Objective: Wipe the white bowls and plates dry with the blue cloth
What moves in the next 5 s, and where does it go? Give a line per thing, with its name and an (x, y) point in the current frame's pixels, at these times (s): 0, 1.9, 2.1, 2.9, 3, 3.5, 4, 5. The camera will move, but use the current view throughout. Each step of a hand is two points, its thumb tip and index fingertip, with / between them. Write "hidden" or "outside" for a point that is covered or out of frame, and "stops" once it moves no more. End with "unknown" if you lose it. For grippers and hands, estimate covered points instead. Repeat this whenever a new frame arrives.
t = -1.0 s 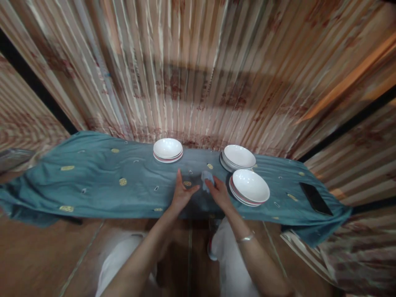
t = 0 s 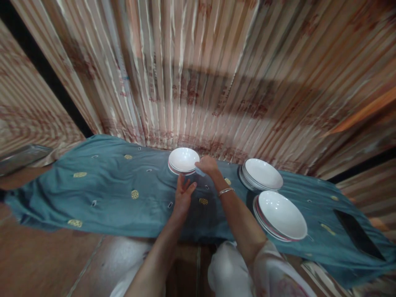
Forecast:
blue cloth: (199, 171) (210, 202) (207, 199) (196, 189) (195, 191) (195, 207) (205, 211) (197, 196)
white bowl with red flower pattern: (184, 159) (213, 201) stops
left hand: (196, 182)/(182, 172) (203, 196)/(203, 190) (198, 194)/(198, 189) (195, 194)/(194, 189) (192, 193)/(194, 190) (192, 191)/(197, 189) stops
right hand: (197, 163)/(199, 165) (213, 202)/(212, 191) (211, 202)/(208, 195) (198, 192)/(197, 186) (196, 193)/(194, 187) (196, 205)/(190, 202) (207, 210)/(206, 216) (200, 200)/(194, 190)

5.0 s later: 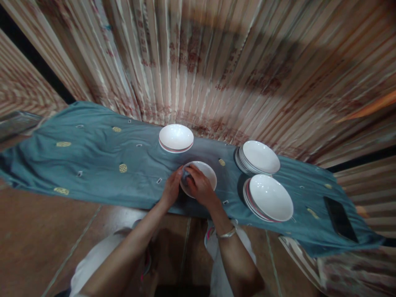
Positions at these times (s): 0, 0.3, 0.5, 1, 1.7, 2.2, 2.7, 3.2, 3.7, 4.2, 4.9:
blue cloth: (186, 175) (188, 166) (193, 166) (200, 171) (202, 185) (191, 191) (184, 188) (184, 174) (197, 166) (206, 176) (205, 194)
left hand: (182, 170)/(187, 167) (182, 170)/(188, 167) (182, 170)/(188, 167) (185, 173)/(186, 168) (186, 174)/(186, 168) (185, 174)/(186, 168) (181, 172)/(187, 169) (181, 173)/(186, 169) (185, 177)/(187, 169) stops
right hand: (188, 178)/(183, 168) (189, 174)/(185, 165) (196, 172)/(191, 162) (202, 174)/(200, 170) (205, 185)/(203, 188) (195, 189)/(191, 186) (189, 188)/(177, 180) (188, 180)/(179, 170) (199, 174)/(195, 163) (212, 178)/(206, 170) (213, 194)/(203, 188)

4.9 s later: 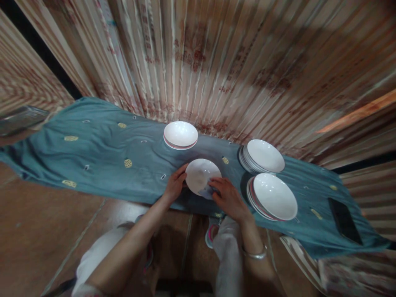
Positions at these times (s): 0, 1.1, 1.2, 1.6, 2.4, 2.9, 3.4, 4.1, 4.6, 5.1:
blue cloth: (209, 191) (186, 171) (188, 168) (193, 165) (210, 169) (206, 183) (198, 184) (197, 177) (202, 186) (211, 183)
left hand: (189, 174)/(191, 165) (182, 167)/(184, 163) (184, 168)/(184, 164) (187, 172)/(185, 163) stops
right hand: (216, 192)/(206, 185) (191, 170)/(185, 162) (193, 168)/(188, 160) (200, 164)/(196, 157) (217, 169)/(211, 162) (212, 179)/(204, 180) (203, 184)/(194, 179) (203, 172)/(199, 170) (206, 183)/(199, 183) (210, 179)/(205, 175)

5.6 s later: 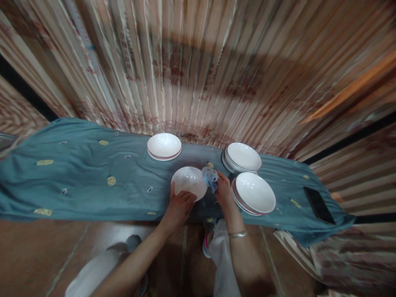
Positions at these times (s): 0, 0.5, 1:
blue cloth: (210, 177) (207, 175) (187, 177)
white bowl with red flower pattern: (189, 183) (179, 173) (182, 179)
left hand: (195, 203)/(201, 200) (175, 176)/(176, 175) (175, 177)/(179, 176)
right hand: (211, 174)/(208, 172) (209, 172)/(207, 169) (190, 175)/(187, 164)

